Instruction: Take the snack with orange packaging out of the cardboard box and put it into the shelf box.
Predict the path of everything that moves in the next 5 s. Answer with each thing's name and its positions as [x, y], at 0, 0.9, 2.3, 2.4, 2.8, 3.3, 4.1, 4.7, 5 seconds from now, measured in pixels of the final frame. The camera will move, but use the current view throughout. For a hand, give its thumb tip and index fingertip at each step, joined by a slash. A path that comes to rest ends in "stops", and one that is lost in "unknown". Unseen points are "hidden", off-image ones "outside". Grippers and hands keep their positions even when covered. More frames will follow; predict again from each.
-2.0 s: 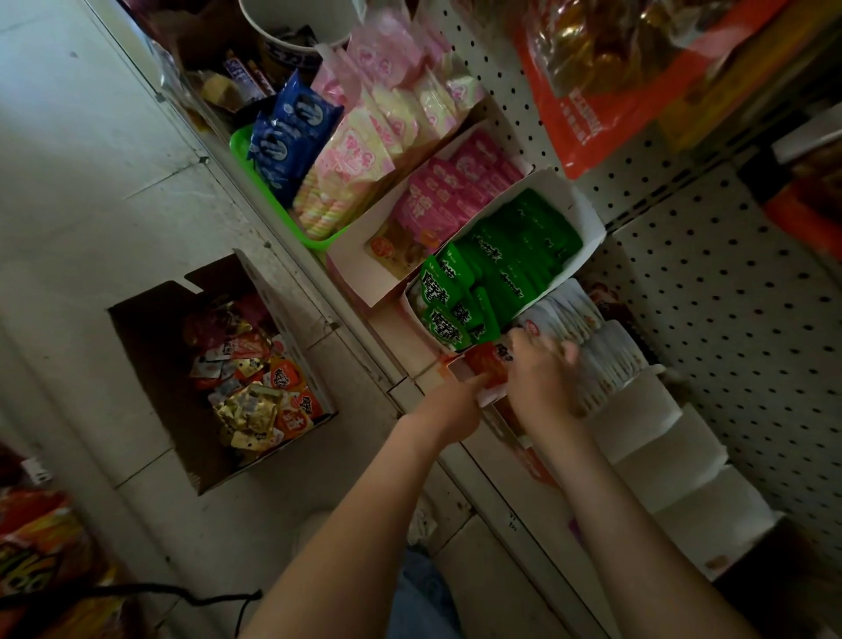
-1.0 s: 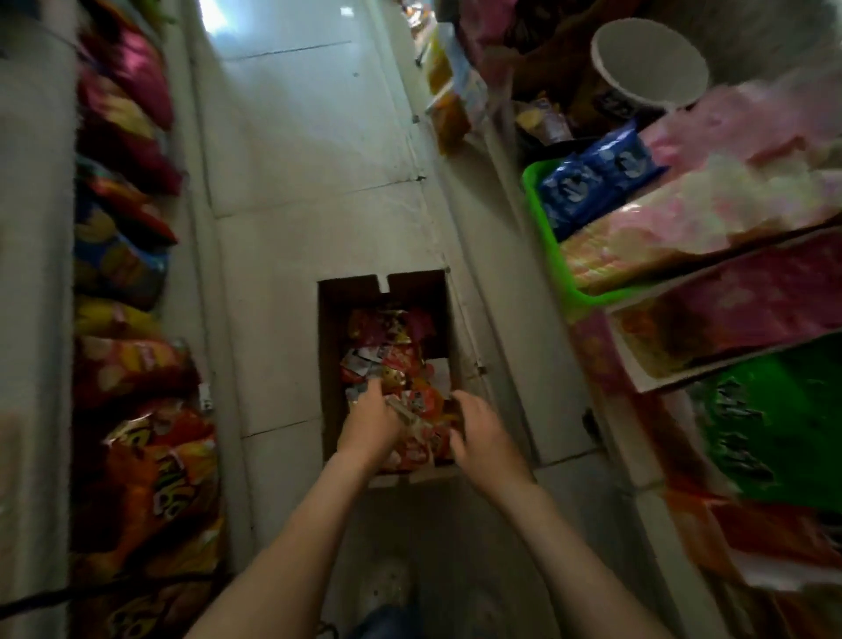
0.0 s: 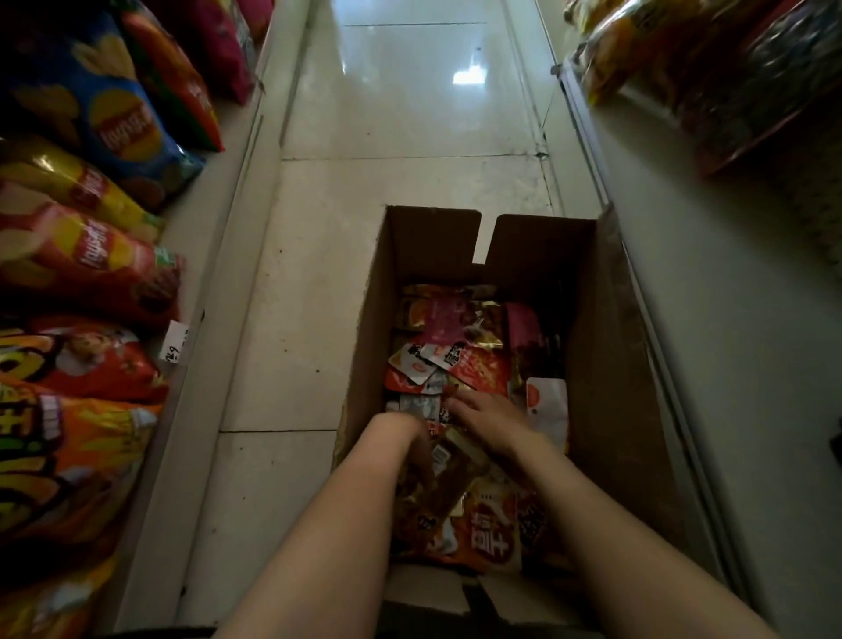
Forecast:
stack of gold snack packets: [441, 477] [443, 342] hidden hidden hidden hidden hidden hidden hidden
left hand: [435, 479]/[418, 438] [495, 284]/[434, 301] unknown
right hand: [445, 399]/[447, 388] [823, 39]/[770, 29] unknown

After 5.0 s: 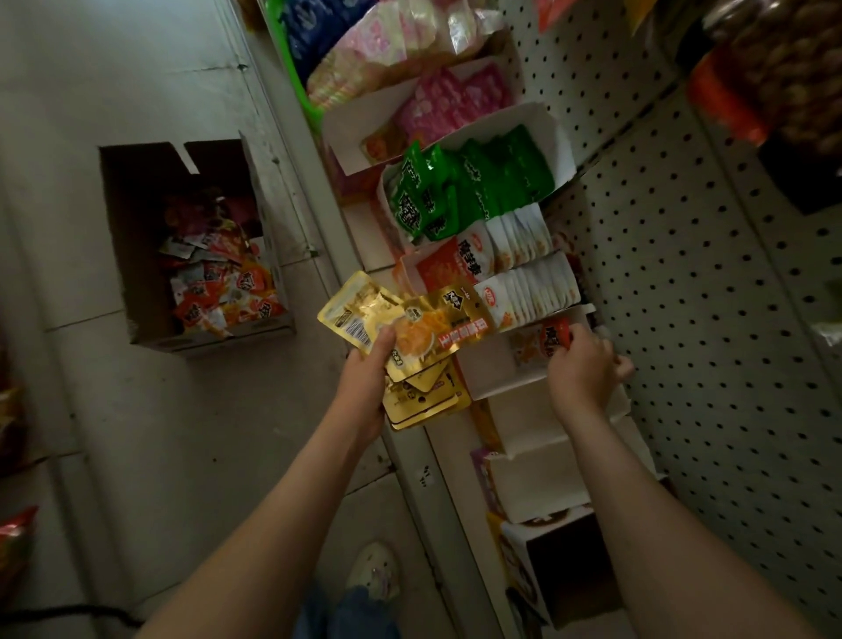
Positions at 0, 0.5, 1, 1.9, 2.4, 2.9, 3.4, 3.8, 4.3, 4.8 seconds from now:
stack of gold snack packets: [399, 356] [430, 391] [454, 448] [497, 452] [463, 421] [468, 414] [435, 473] [632, 584] hidden hidden
single gold snack packet: [435, 329] [469, 356] [495, 420] [529, 434] [606, 402] [568, 389] [589, 384] stops
orange and white snack packet: [542, 343] [582, 378] [640, 509] [670, 481] stops
left hand: [389, 329]/[394, 330] [422, 364]/[425, 362] [452, 427]/[448, 421] [508, 429]/[509, 422] [455, 390]/[459, 393] [463, 387]/[467, 391] [465, 416]/[460, 432] [664, 397]/[666, 470] unknown
right hand: [571, 346]/[565, 339] [599, 389]/[600, 378] [665, 508]/[659, 495] [549, 427]/[599, 394] [631, 406]/[646, 392] [593, 411]/[619, 388] [503, 467]/[474, 416] [682, 591]/[696, 449] unknown

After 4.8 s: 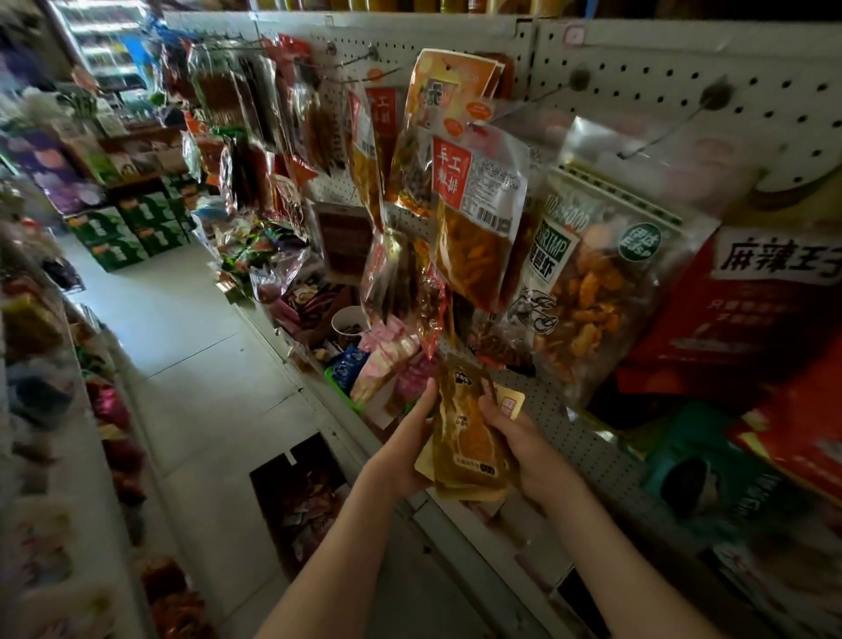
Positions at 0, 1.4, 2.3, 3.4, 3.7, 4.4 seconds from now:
stack of gold snack packets: [467, 432] [497, 465] [488, 489] [528, 502] [538, 498] [527, 496]
left hand: [439, 379]/[477, 418] [500, 411]/[499, 431] [517, 495]/[484, 438] [527, 504]/[514, 480] [536, 509]/[533, 503] [530, 508]/[528, 498]
right hand: [475, 399]/[462, 401] [495, 439]/[493, 413] [505, 474]/[512, 428] [519, 496]/[530, 491] [542, 486]/[551, 474] [547, 493]/[557, 461]

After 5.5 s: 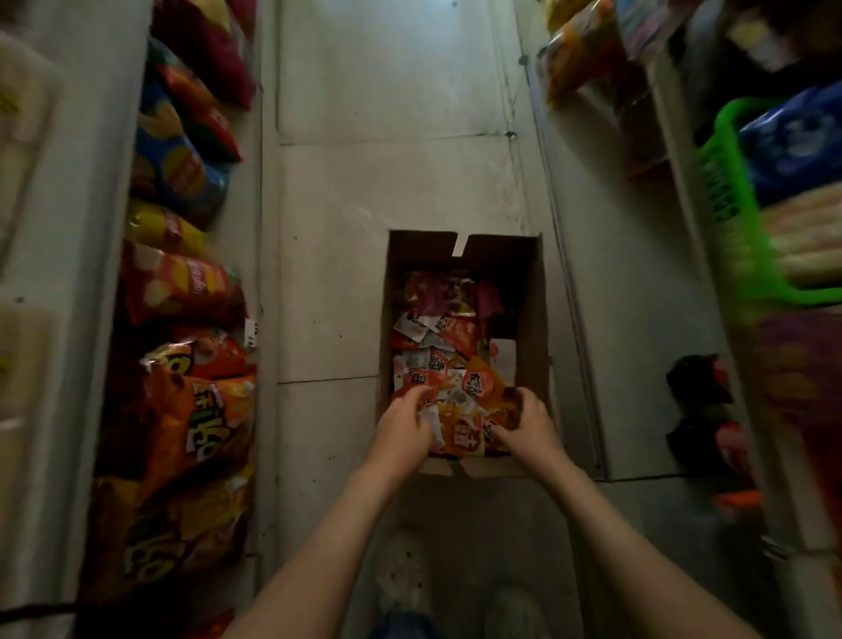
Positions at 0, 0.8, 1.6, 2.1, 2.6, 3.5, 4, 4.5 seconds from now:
stack of orange and white snack packets: [460, 386] [436, 373] [680, 311] hidden hidden hidden hidden hidden
left hand: [430, 407]/[431, 381] [450, 395]/[428, 397] [659, 297]/[648, 249] unknown
right hand: [480, 422]/[505, 386] [445, 396]/[447, 381] [796, 289]/[820, 270] unknown

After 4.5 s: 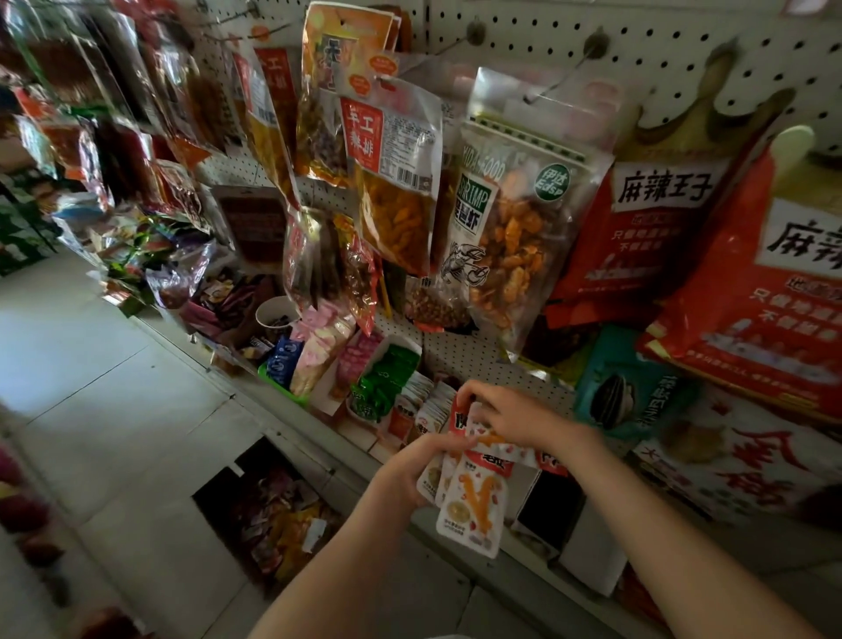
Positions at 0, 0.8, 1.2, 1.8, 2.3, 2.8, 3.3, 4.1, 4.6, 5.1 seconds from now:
stack of orange and white snack packets: [471, 481] [455, 434] [447, 423] [462, 413] [465, 418] [445, 474] [442, 473] [473, 492] [488, 487] [494, 481]
orange and white snack packet: hidden hidden hidden hidden hidden [473, 426] [494, 448] [527, 442] [511, 440] [512, 451]
left hand: [483, 449]/[494, 458] [455, 418]/[476, 419] [453, 408]/[480, 416] [474, 391]/[485, 406] [478, 405]/[492, 408] [484, 443]/[491, 447] [461, 470]/[464, 474] [481, 481]/[483, 485] [493, 476]/[497, 478] [505, 483]/[495, 474]
right hand: [471, 410]/[457, 416] [445, 434]/[440, 442] [453, 439]/[436, 412] [444, 464]/[450, 407] [462, 460]/[475, 418] [472, 415]/[481, 380] [509, 448]/[509, 427] [531, 453]/[537, 438] [476, 466]/[479, 451] [499, 454]/[495, 448]

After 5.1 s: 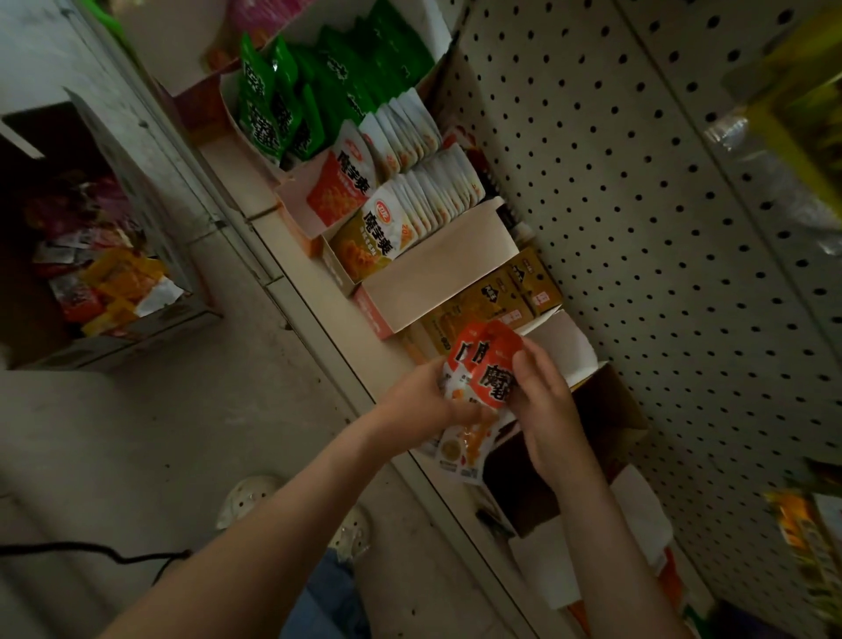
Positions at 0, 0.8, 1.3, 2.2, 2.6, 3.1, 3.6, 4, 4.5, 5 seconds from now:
stack of orange and white snack packets: [474, 395] [422, 370] [463, 378] [501, 389] [495, 397] [474, 396] [513, 380] [548, 374] [527, 361] hidden
orange and white snack packet: [537, 358] [509, 370] [557, 333] [582, 328] [582, 328] [582, 328] [582, 328] [582, 328] [582, 328] hidden
left hand: [496, 415]/[478, 380] [428, 381]/[423, 354] [468, 387]/[458, 356] [499, 394]/[508, 356] [525, 413]/[506, 360] [502, 394]/[502, 373] [537, 395]/[512, 345] [547, 392]/[529, 344] [493, 370]/[494, 365] [279, 265]/[291, 267]
right hand: [511, 354]/[504, 334] [473, 405]/[488, 357] [565, 354]/[601, 302] [538, 341]/[531, 313] [502, 367]/[509, 311] [482, 338]/[488, 333] [517, 375]/[534, 338] [551, 376]/[565, 333] [539, 363]/[584, 312] [387, 300]/[426, 219]

